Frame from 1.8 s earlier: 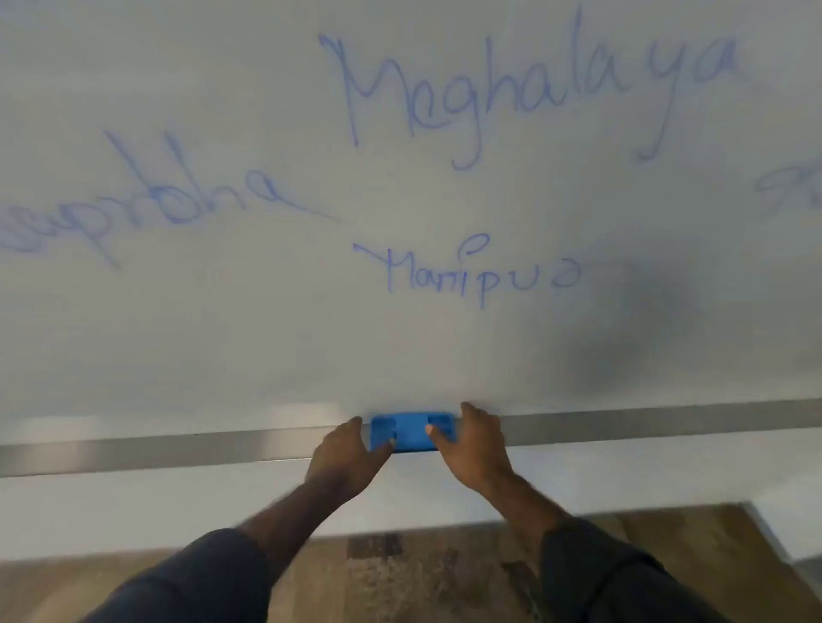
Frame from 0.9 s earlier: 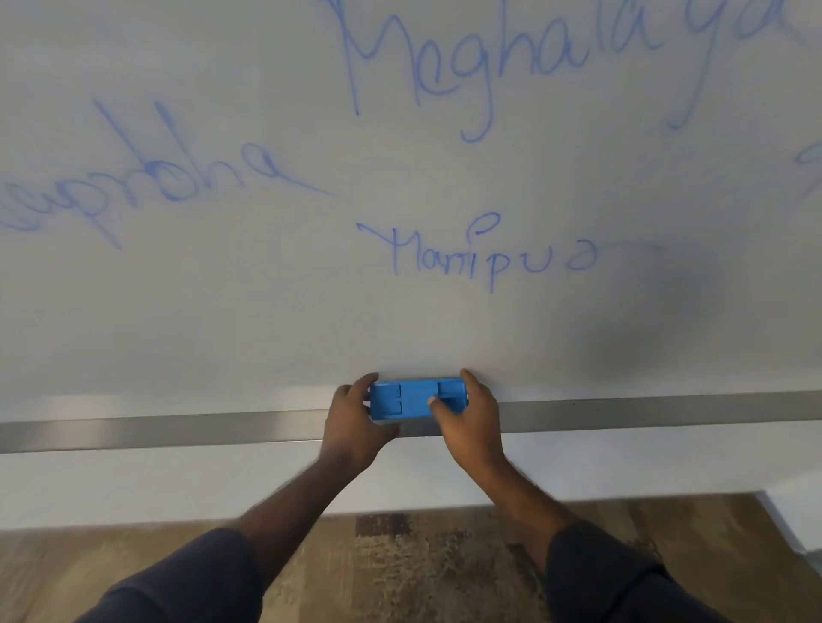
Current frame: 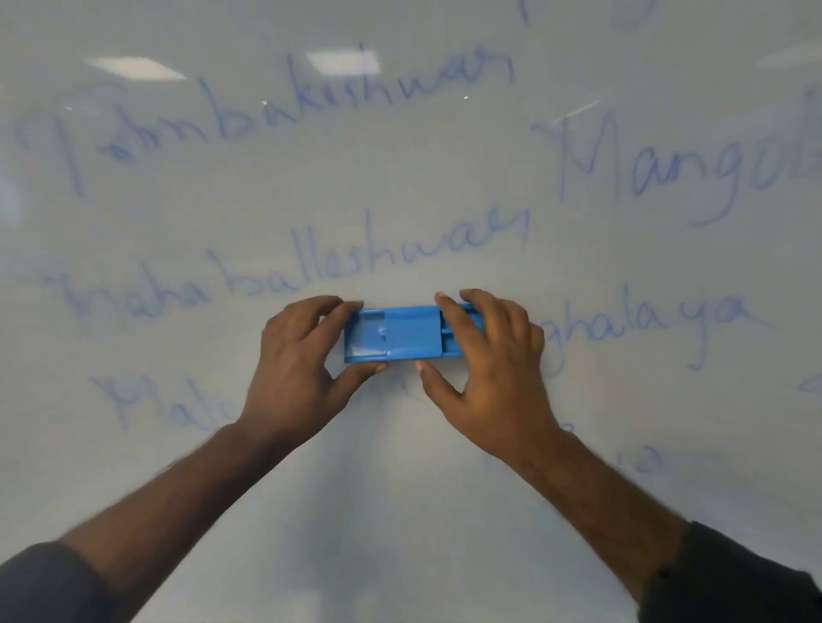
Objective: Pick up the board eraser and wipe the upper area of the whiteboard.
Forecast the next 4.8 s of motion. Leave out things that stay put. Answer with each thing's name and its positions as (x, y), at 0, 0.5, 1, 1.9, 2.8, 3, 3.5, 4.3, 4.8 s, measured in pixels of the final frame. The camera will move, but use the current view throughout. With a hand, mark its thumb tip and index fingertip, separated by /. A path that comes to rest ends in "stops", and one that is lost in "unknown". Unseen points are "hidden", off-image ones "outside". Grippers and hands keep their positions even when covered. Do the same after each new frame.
blue board eraser: (414, 333) (332, 120) outside outside outside outside outside (4, 88) outside
left hand: (379, 361)/(352, 311) (300, 153)/(274, 98) (245, 17)/outside outside outside outside outside outside outside
right hand: (423, 361)/(444, 298) (331, 146)/(337, 65) outside outside outside outside outside (17, 120)/outside (45, 36)/outside

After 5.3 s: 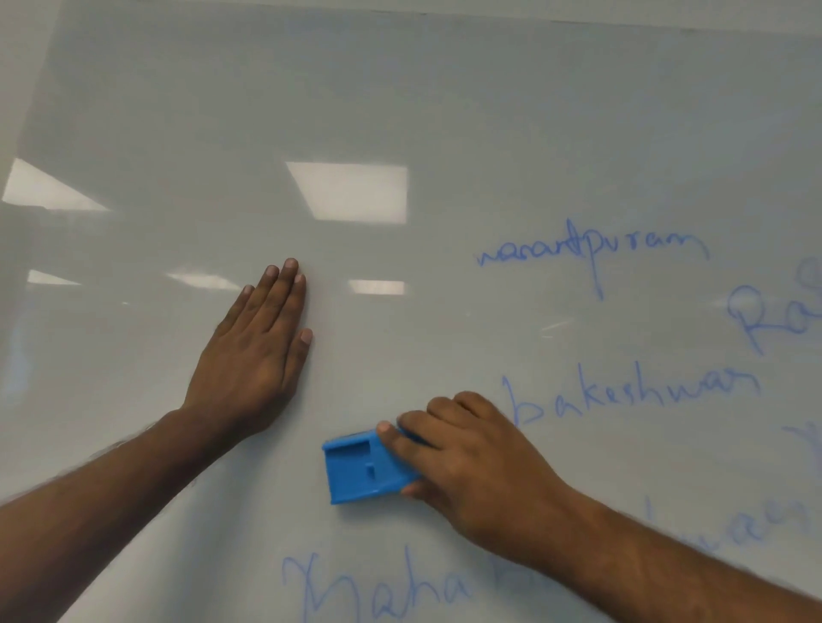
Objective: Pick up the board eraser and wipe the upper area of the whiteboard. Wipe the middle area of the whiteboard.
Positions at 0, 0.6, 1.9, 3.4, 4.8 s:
blue board eraser: (396, 461) (473, 459) (493, 220) (576, 277) (661, 288)
left hand: (304, 330)/(295, 274) (379, 335)/(366, 275) (441, 292)/(418, 231) (495, 286)/(467, 219) (552, 316)/(528, 256)
right hand: (405, 490)/(387, 423) (482, 492)/(466, 425) (480, 234)/(508, 189) (582, 300)/(576, 247) (663, 313)/(666, 258)

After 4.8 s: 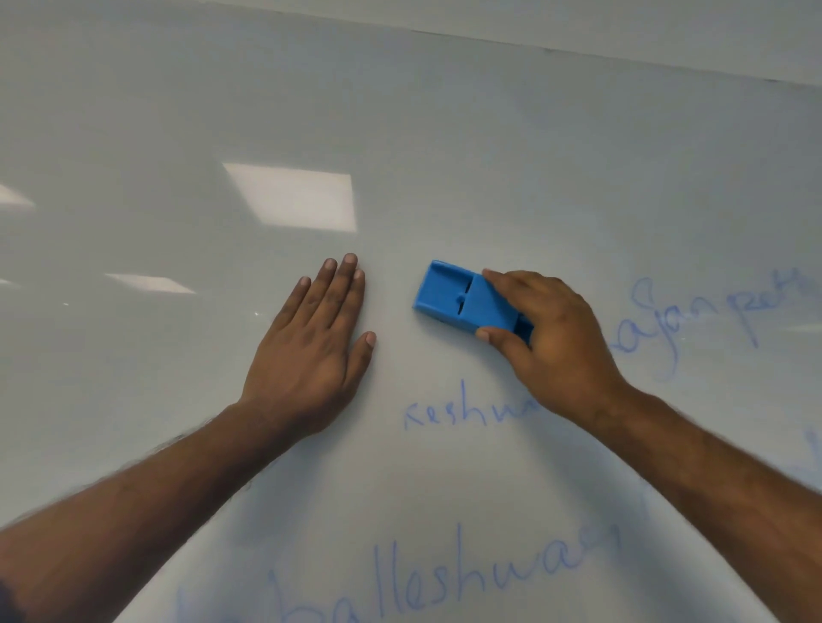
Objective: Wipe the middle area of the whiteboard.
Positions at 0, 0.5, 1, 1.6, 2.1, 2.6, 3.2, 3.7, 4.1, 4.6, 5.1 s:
blue board eraser: (480, 303) (465, 417) (493, 438) (561, 403) (590, 361) (613, 296) (652, 277) (695, 334) (711, 303) (784, 274) (776, 284)
left hand: (369, 329)/(354, 266) (362, 339)/(351, 275) (364, 344)/(348, 278) (460, 334)/(448, 268) (508, 329)/(491, 269) (509, 334)/(490, 273) (555, 335)/(534, 271) (584, 330)/(556, 273) (585, 332)/(559, 275) (601, 337)/(573, 278) (597, 337)/(570, 280)
right hand: (480, 329)/(488, 273) (481, 442)/(465, 381) (505, 463)/(492, 401) (570, 432)/(568, 370) (598, 386)/(597, 328) (616, 319)/(628, 268) (656, 296)/(665, 243) (710, 365)/(700, 311) (721, 330)/(718, 276) (789, 292)/(799, 248) (772, 304)/(799, 269)

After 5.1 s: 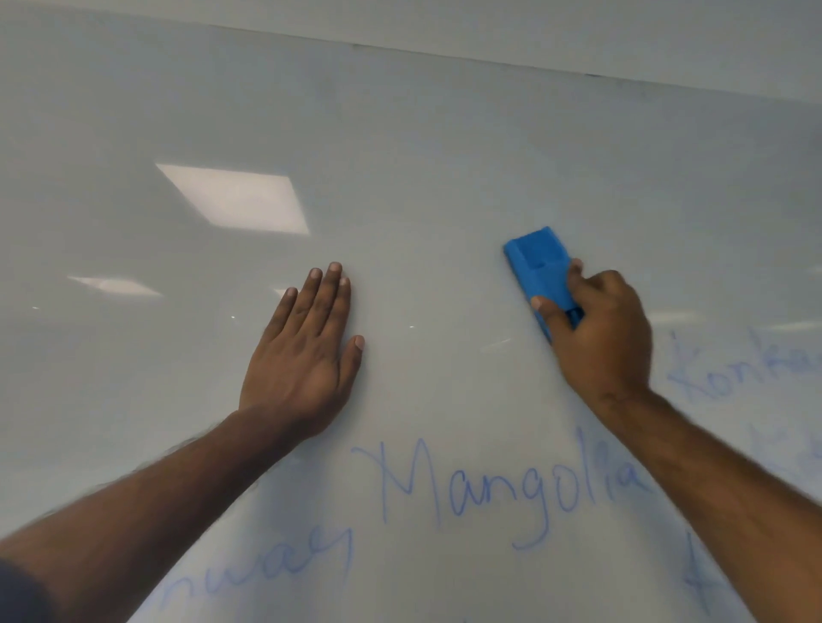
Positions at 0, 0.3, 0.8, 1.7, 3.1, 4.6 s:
blue board eraser: (548, 279) (460, 389) (399, 404) (404, 465) (529, 462) (508, 485)
left hand: (353, 334)/(338, 276) (335, 356)/(327, 297) (306, 394)/(299, 333) (301, 401)/(294, 338) (397, 419)/(377, 356) (288, 401)/(271, 331)
right hand: (540, 299)/(573, 263) (466, 419)/(472, 362) (405, 437)/(404, 372) (417, 498)/(412, 430) (539, 491)/(539, 429) (508, 514)/(533, 454)

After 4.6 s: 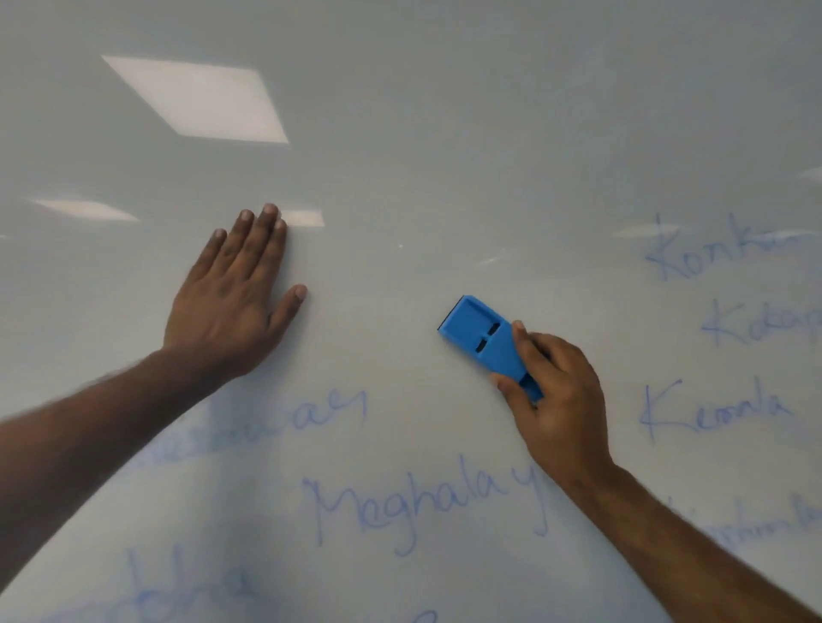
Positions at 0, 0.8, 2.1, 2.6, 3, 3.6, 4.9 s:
blue board eraser: (497, 348) (329, 334) (206, 484) (150, 414) (159, 412) (70, 476) outside
left hand: (297, 284)/(272, 219) (203, 292)/(187, 227) (121, 311)/(92, 247) (93, 318)/(76, 250) (12, 311)/outside outside outside
right hand: (497, 370)/(520, 322) (335, 358)/(341, 303) (217, 504)/(213, 453) (162, 435)/(168, 384) (170, 430)/(175, 378) (88, 487)/(86, 436) outside

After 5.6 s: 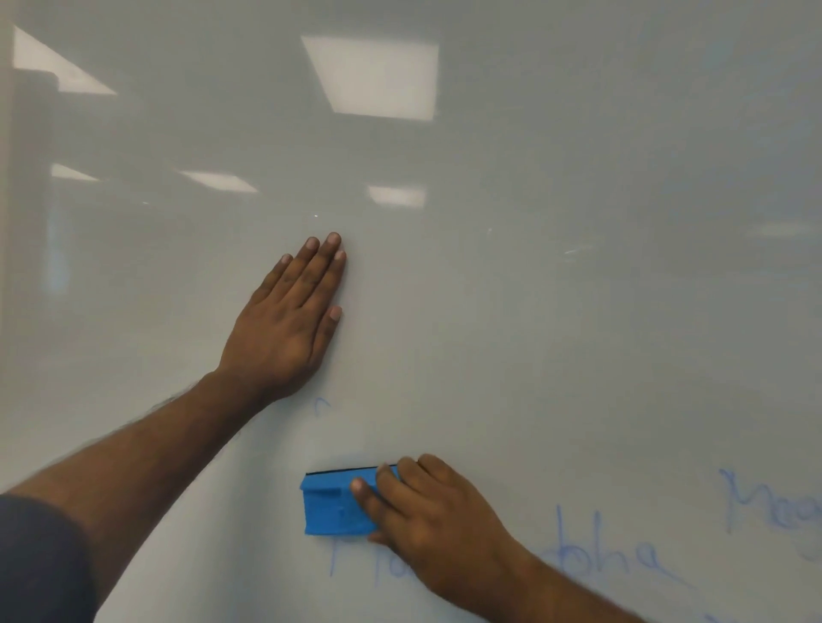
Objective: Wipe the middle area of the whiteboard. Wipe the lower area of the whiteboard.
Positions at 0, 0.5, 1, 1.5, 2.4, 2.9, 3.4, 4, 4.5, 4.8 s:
blue board eraser: (363, 500) (344, 406) (371, 524) (367, 600) (482, 545) outside (535, 536) (650, 464) (694, 570) (663, 544)
left hand: (333, 304)/(334, 249) (330, 302)/(333, 248) (327, 313)/(321, 258) (328, 344)/(316, 289) (369, 395)/(351, 337) (396, 432)/(377, 376) (465, 420)/(453, 362) (483, 423)/(470, 365) stops
right hand: (373, 525)/(361, 475) (364, 420)/(349, 378) (386, 534)/(374, 495) (377, 615)/(359, 581) (498, 565)/(498, 509) outside/(513, 605) (554, 561)/(559, 507) (666, 493)/(696, 442) (710, 608)/(736, 559) (679, 581)/(702, 527)

